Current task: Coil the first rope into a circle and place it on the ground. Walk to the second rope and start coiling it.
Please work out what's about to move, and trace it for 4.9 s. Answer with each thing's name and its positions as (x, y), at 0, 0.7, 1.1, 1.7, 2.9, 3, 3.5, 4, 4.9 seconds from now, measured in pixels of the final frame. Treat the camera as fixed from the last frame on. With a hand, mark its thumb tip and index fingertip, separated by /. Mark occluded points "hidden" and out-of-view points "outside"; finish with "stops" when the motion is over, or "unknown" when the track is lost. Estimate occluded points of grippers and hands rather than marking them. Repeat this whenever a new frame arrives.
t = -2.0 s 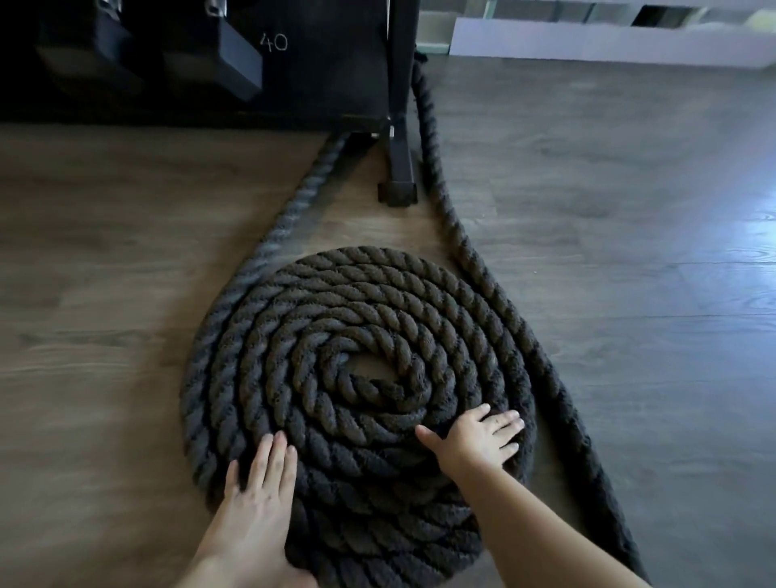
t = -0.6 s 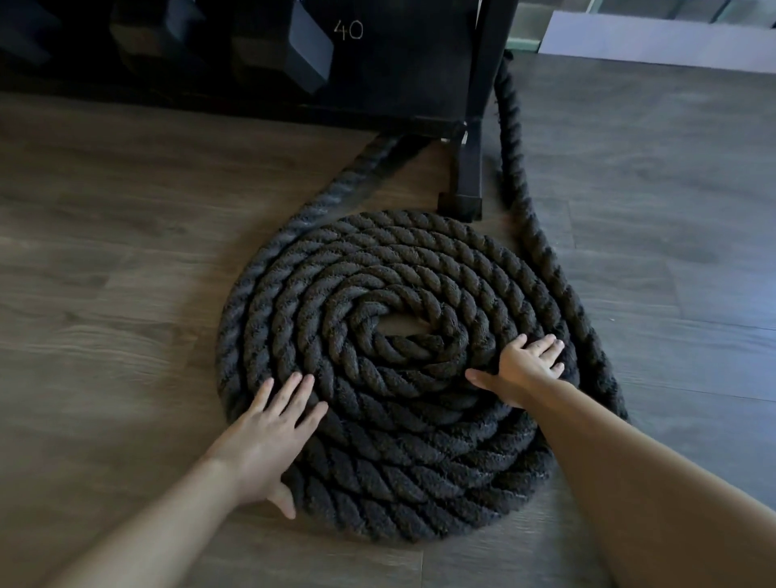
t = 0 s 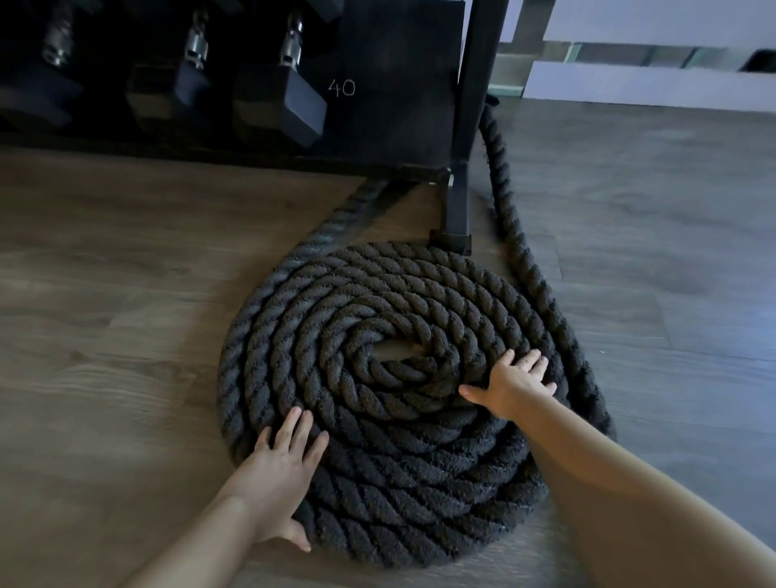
thick black battle rope: (388, 394) (402, 404) (402, 404) (402, 404) hidden hidden hidden hidden hidden
left hand: (312, 541)/(324, 427) (407, 294)/(342, 243) unknown
right hand: (459, 387)/(517, 350) (457, 203)/(493, 211) unknown

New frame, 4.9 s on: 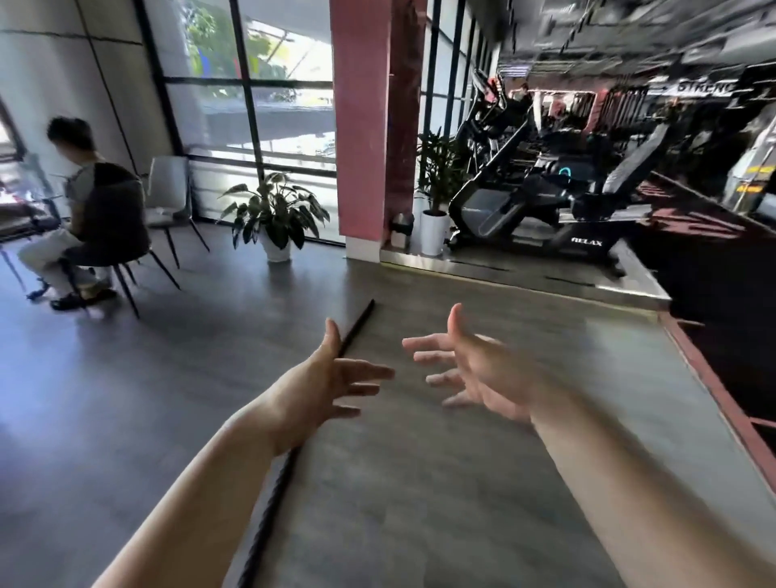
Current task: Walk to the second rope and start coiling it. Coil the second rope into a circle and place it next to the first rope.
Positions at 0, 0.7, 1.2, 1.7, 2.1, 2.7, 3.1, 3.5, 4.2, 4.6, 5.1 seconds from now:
thick black battle rope: (291, 461) (291, 461) (291, 461) (291, 461) (291, 461) (291, 461) (291, 461) (291, 461) (352, 323) (369, 330) (386, 332)
left hand: (342, 327)/(395, 378) (421, 219)/(418, 218) (437, 196)/(440, 198) (424, 181)/(425, 184) (412, 176)/(418, 177) (380, 206)/(380, 207) (370, 221)/(365, 227) (368, 266)/(367, 269) (369, 319)/(357, 318) (383, 317)/(383, 317) (396, 314)/(383, 319)
right hand: (451, 301)/(399, 347) (452, 199)/(440, 215) (455, 175)/(446, 187) (438, 168)/(433, 181) (423, 163)/(424, 170) (375, 183)/(376, 190) (357, 210)/(359, 216) (357, 253)/(360, 256) (367, 306)/(370, 310) (368, 314)/(366, 313) (378, 315)/(370, 320)

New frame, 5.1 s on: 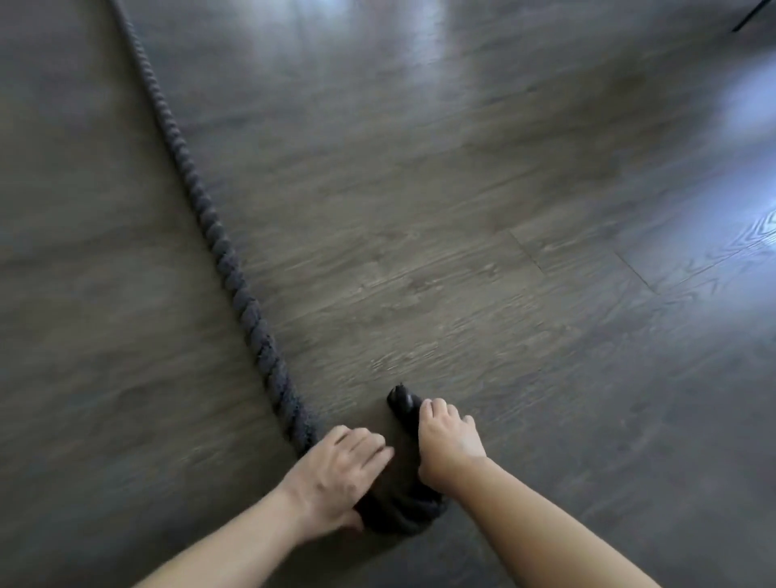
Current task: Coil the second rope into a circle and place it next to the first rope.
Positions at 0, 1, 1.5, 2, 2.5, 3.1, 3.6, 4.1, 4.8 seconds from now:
thick black battle rope: (261, 339) (259, 369) (240, 346) (228, 322) (227, 315) (269, 363) (277, 306) (275, 288) (268, 277)
left hand: (358, 546)/(378, 451) (363, 476)/(343, 400) (260, 448)/(306, 381) (277, 429)/(284, 316) (256, 412)/(264, 335) (230, 373)/(281, 316) (258, 386)/(260, 337) (272, 372)/(262, 325) (251, 326)/(258, 277)
right hand: (423, 457)/(426, 404) (355, 388)/(440, 443) (336, 373)/(423, 362) (318, 361)/(385, 314) (307, 355)/(363, 298) (283, 361)/(280, 275) (269, 327)/(308, 257) (295, 308)/(362, 304) (292, 288)/(341, 266)

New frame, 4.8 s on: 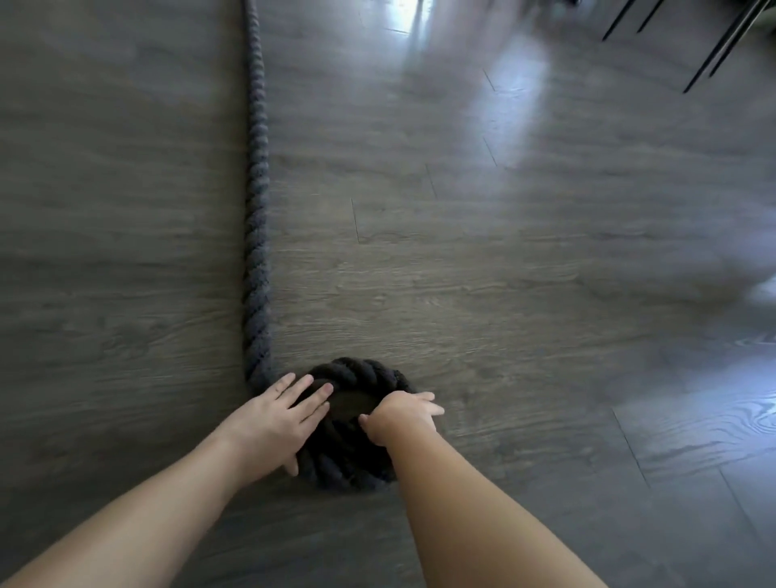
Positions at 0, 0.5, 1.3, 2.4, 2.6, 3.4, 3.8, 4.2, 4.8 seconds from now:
thick black battle rope: (339, 388) (323, 356) (323, 353) (307, 279) (308, 281) (274, 231) (276, 233) (274, 223) (266, 185)
left hand: (305, 453)/(329, 388) (324, 427)/(313, 368) (267, 381)/(318, 333) (299, 367)/(306, 307) (248, 316)/(296, 291) (274, 299)/(255, 259) (204, 271)/(261, 240) (207, 264)/(263, 218) (246, 251)/(241, 196)
right hand: (362, 412)/(421, 395) (352, 370)/(384, 318) (349, 337)/(357, 283) (311, 307)/(377, 277) (310, 305)/(363, 269) (292, 260)/(356, 258) (281, 264)/(351, 244) (284, 255)/(347, 226) (271, 210)/(333, 210)

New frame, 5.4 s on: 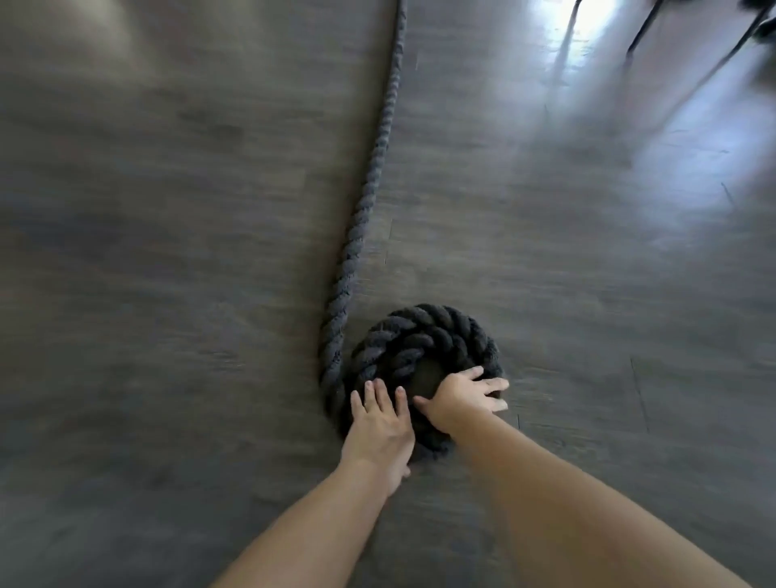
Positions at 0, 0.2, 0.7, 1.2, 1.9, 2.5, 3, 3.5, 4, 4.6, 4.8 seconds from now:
thick black battle rope: (406, 364) (409, 340) (408, 314) (409, 301) (406, 288) (402, 280) (403, 279) (398, 270) (397, 263) (384, 244) (379, 218)
left hand: (405, 460)/(394, 380) (401, 445)/(398, 370) (381, 405)/(410, 349) (364, 332)/(418, 303) (342, 346)/(399, 280) (356, 343)/(393, 269) (358, 344)/(394, 267) (367, 338)/(391, 260) (329, 287)/(394, 249) (347, 290)/(372, 234) (370, 273)/(365, 217)
right hand: (414, 392)/(487, 368) (419, 373)/(479, 334) (430, 347)/(462, 294) (436, 319)/(453, 265) (432, 297)/(468, 271) (396, 304)/(449, 261) (397, 304)/(449, 261) (398, 296)/(441, 250) (400, 290)/(434, 242) (400, 257)/(424, 210) (398, 227)/(451, 231)

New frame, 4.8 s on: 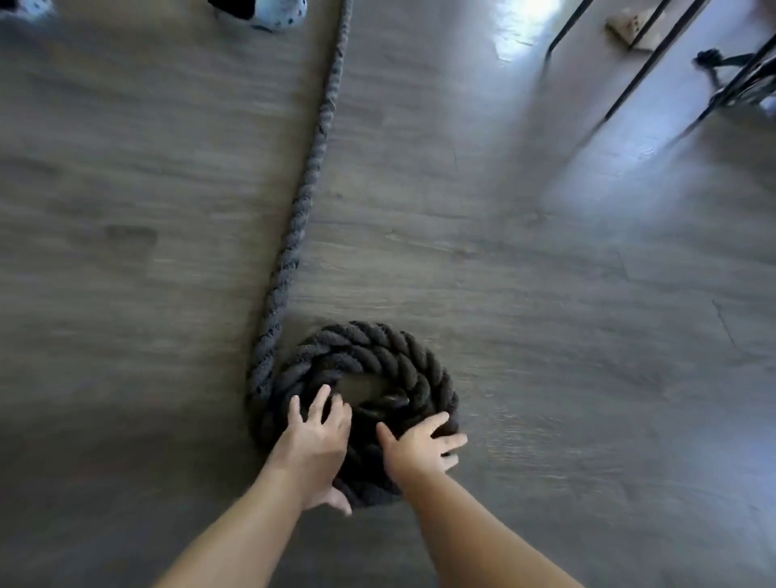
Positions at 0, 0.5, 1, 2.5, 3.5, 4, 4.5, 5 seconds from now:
thick black battle rope: (358, 400) (357, 391) (358, 370) (370, 280) (364, 258) (359, 240) (356, 229) (351, 205)
left hand: (352, 508)/(339, 399) (277, 406)/(350, 375) (261, 414)/(313, 362) (339, 301)/(364, 274) (338, 290)/(357, 253) (357, 306)/(356, 240) (293, 262)/(344, 217) (314, 258)/(335, 202)
right hand: (384, 417)/(451, 413) (369, 397)/(443, 398) (367, 375)/(437, 362) (384, 273)/(390, 223) (369, 247)/(411, 223) (361, 246)/(401, 212) (359, 234)/(391, 194) (371, 204)/(413, 205)

